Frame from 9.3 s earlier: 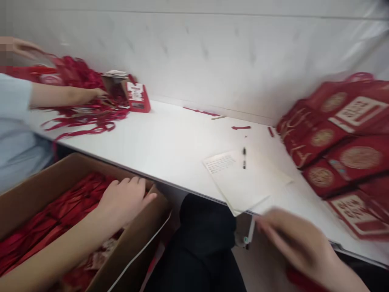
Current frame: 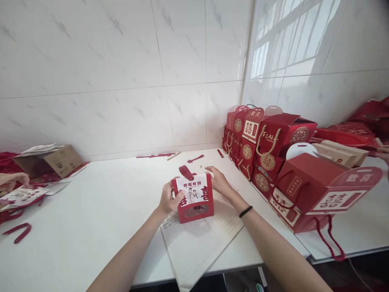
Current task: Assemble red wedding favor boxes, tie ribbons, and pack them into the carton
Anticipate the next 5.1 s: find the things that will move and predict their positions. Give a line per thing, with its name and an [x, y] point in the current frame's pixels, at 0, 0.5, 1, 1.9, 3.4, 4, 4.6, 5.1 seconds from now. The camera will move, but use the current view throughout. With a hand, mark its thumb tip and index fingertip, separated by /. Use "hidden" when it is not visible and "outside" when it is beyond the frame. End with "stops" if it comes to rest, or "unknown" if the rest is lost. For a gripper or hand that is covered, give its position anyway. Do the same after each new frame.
left hand: [185, 187]/[186, 184] [186, 181]/[186, 175] [182, 180]/[189, 178] [186, 183]/[190, 173] stops
right hand: [204, 169]/[202, 169] [197, 175]/[197, 175] [194, 180]/[194, 178] stops

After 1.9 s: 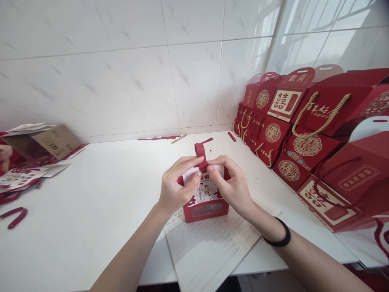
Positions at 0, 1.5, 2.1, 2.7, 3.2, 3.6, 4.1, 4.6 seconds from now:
left hand: [199, 172]/[206, 159] [198, 169]/[203, 158] [199, 171]/[205, 159] [199, 170]/[205, 160] [198, 169]/[205, 160] [198, 170]/[203, 160] [198, 170]/[203, 160] [195, 173]/[197, 159]

